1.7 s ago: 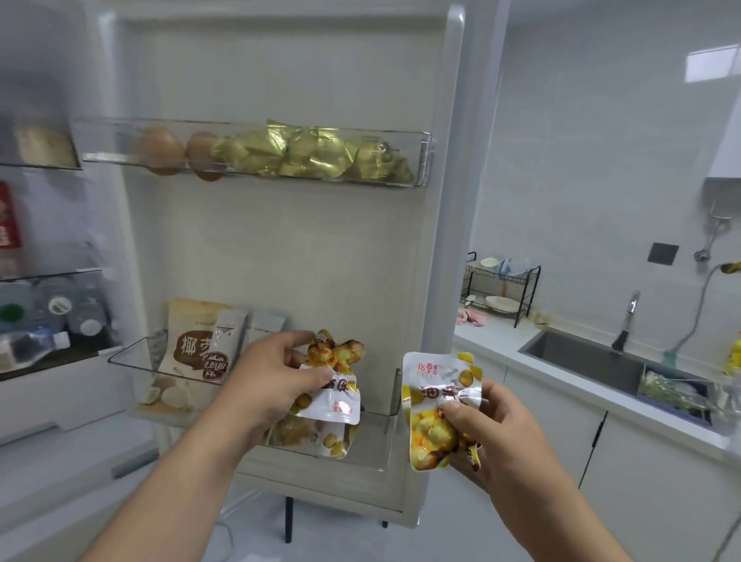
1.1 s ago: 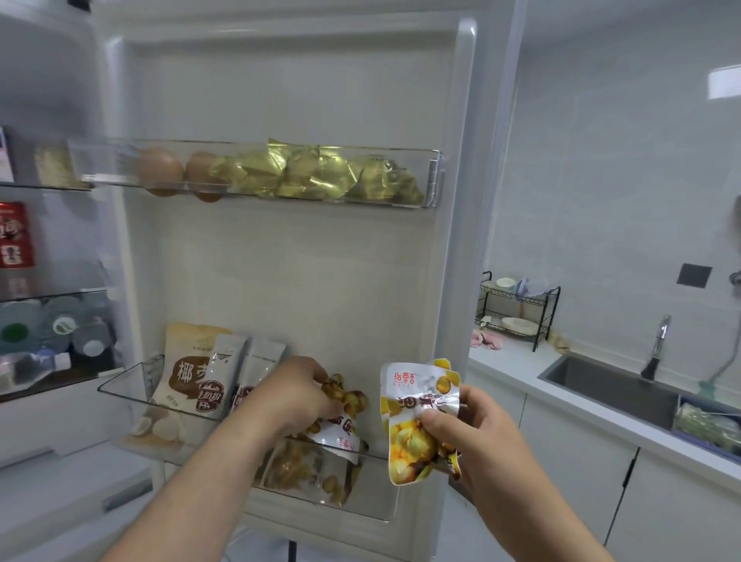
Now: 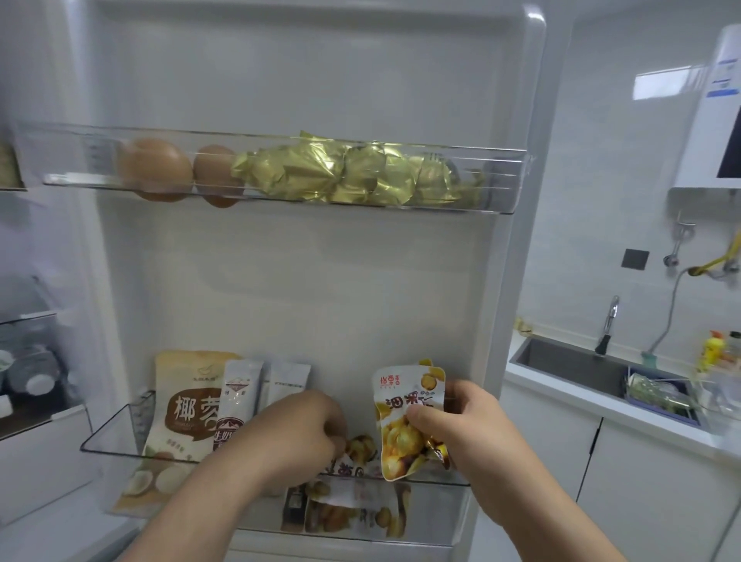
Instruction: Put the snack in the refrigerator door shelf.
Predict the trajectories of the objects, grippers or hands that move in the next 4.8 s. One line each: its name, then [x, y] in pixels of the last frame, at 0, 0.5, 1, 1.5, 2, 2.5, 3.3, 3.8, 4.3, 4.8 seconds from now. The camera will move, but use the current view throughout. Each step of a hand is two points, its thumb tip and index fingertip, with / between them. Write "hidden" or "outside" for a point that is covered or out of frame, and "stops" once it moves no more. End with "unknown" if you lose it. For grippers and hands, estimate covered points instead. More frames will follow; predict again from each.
yellow and white chestnut snack pouch: [351, 459] [282, 460] [282, 460] [282, 460] [282, 460] [282, 460] [282, 460] hidden hidden hidden
yellow and white chestnut snack pouch: [410, 418] [369, 426] [340, 407] [334, 452] [328, 459] [330, 450] [330, 450] hidden hidden hidden
left hand: [338, 435]/[348, 439] [305, 435]/[315, 440] [309, 477]/[303, 483] [303, 485]/[296, 490] [302, 490]/[292, 491] [307, 482]/[296, 487] [473, 508]/[487, 475] outside unknown
right hand: [405, 413]/[411, 396] [364, 416]/[368, 404] [341, 397]/[347, 384] [336, 453]/[339, 441] [350, 446]/[353, 409] [353, 493]/[370, 490] outside/[613, 517] unknown

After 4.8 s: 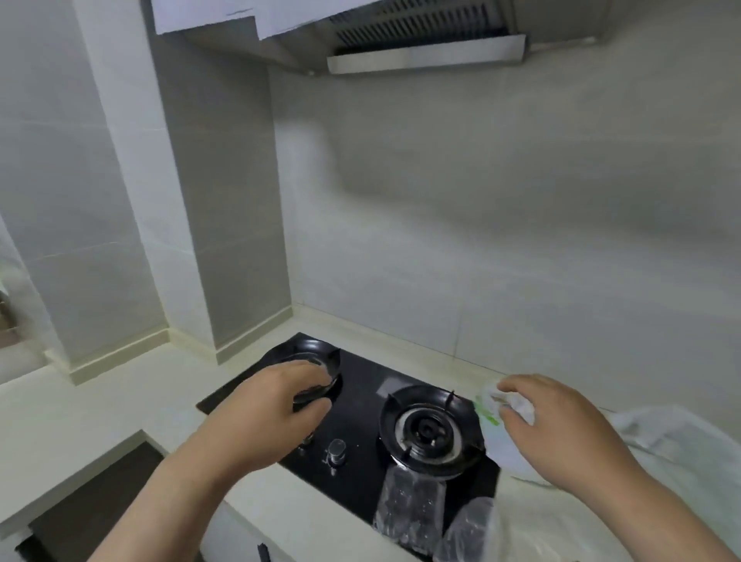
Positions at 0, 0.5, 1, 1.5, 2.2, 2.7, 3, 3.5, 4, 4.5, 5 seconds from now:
small blue and gold butter packs: hidden [525, 431] [525, 431] [525, 431] [525, 431] [525, 431] [528, 432] [528, 432] [533, 428] [514, 404] [512, 406]
small blue and gold butter packs: hidden [568, 449] [568, 449] [568, 449] [565, 441] [564, 457] [567, 459] [585, 467] [602, 472] [571, 440] [550, 441]
left hand: [324, 395]/[326, 389] [400, 347]/[406, 338] [479, 399]/[489, 395] [531, 430]/[533, 427] [510, 443]/[503, 447] [522, 433]/[516, 427] [528, 431]/[522, 429] [528, 434]/[526, 429] [529, 434]/[533, 431] [513, 406]/[519, 400] [506, 405]/[512, 410]
right hand: [502, 403]/[490, 384] [542, 397]/[540, 386] [580, 431]/[580, 420] [595, 450]/[590, 444] [567, 436]/[577, 440] [567, 451]/[567, 446] [568, 455]/[569, 447] [584, 462]/[581, 453] [597, 468]/[595, 461] [579, 441]/[569, 425] [556, 439]/[550, 431]

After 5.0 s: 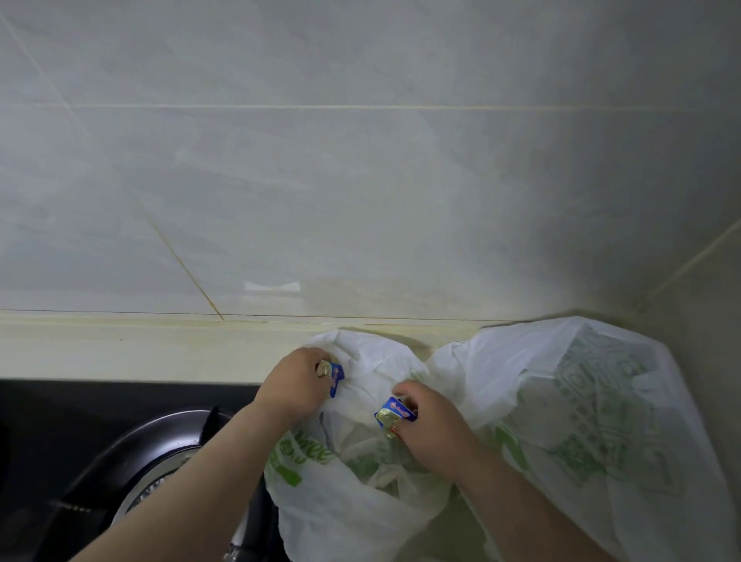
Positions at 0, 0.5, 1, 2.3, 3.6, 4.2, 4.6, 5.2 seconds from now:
small blue and gold butter packs: [329, 374] [343, 378] [356, 411] [340, 451] outside hidden hidden hidden
small blue and gold butter packs: [394, 415] [395, 423] [399, 427] [418, 417] outside hidden hidden hidden
left hand: [319, 377]/[331, 378] [337, 374]/[335, 376] [347, 410]/[360, 382] [329, 459]/[346, 428] outside unknown
right hand: [399, 419]/[389, 403] [408, 427]/[397, 424] [409, 430]/[390, 404] [422, 423]/[411, 400] outside unknown

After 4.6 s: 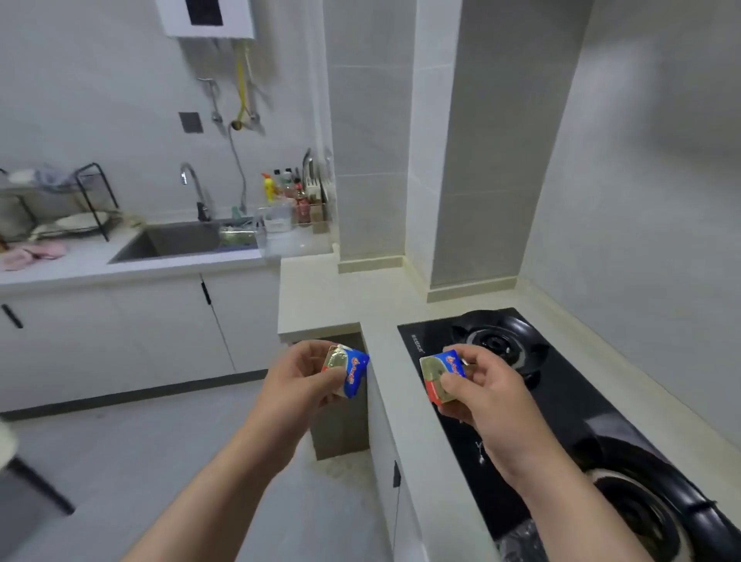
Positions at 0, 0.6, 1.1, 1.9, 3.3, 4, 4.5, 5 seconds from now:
small blue and gold butter packs: [345, 370] outside outside outside outside outside outside outside
small blue and gold butter packs: [442, 375] [133, 392] outside outside outside outside outside outside
left hand: [344, 375]/[343, 356] outside outside outside outside outside outside outside
right hand: [443, 377]/[439, 354] [126, 394]/[144, 374] outside outside outside outside outside outside

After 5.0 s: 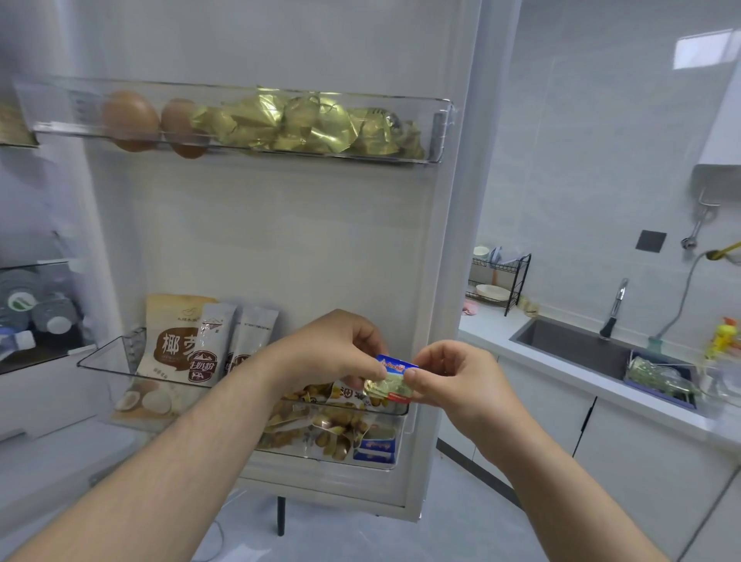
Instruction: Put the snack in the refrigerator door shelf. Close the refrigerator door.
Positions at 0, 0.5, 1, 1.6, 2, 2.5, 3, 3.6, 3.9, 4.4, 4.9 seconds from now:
small blue and gold butter packs: [393, 380] [381, 412] [377, 430] [378, 433] [378, 433] [378, 433] [378, 433] [378, 433] [378, 433] [378, 433] hidden
white refrigerator door: [281, 235] [281, 235] [281, 235] [281, 235] [281, 235] [281, 235] [281, 235] [281, 235] [281, 235] [285, 248] [244, 257]
left hand: [384, 372]/[384, 363] [374, 402]/[374, 394] [375, 425]/[371, 419] [354, 359]/[361, 351] [303, 356]/[307, 316] [300, 385]/[291, 338] [325, 448]/[308, 386] [343, 518]/[307, 439] [392, 486]/[351, 410] [436, 406]/[392, 332] [506, 255]/[464, 68]
right hand: [403, 374]/[412, 374] [415, 378]/[410, 384] [406, 390]/[403, 391] [400, 372]/[392, 364] [371, 365]/[351, 327] [382, 367]/[353, 334] [391, 391]/[355, 357] [451, 386]/[423, 339] [467, 309]/[488, 249] [484, 216]/[485, 215] [478, 255]/[476, 211]

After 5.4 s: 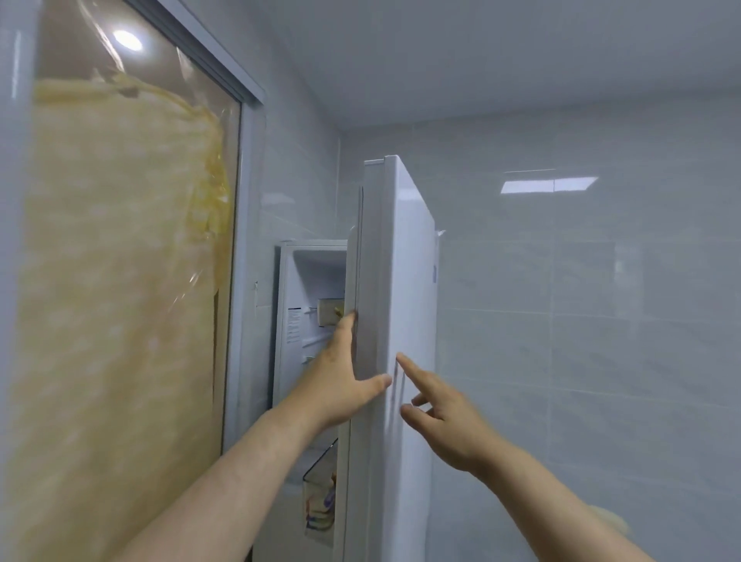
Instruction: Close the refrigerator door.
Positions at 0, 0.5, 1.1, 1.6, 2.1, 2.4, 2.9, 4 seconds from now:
white refrigerator door: [396, 377] [365, 364] [350, 351] [349, 350] [352, 347] [358, 344] [367, 345] [374, 346]
left hand: [394, 376]/[355, 303] [318, 363]/[283, 302] [259, 341]/[240, 302] [247, 336]/[245, 310] [263, 344]/[240, 302] [271, 348]/[253, 307] [278, 342]/[264, 306] [286, 336]/[273, 304]
right hand: [402, 403]/[397, 350] [338, 372]/[344, 329] [286, 361]/[308, 310] [291, 357]/[304, 314] [312, 361]/[324, 324] [320, 359]/[329, 322] [330, 356]/[337, 322] [336, 355]/[341, 321]

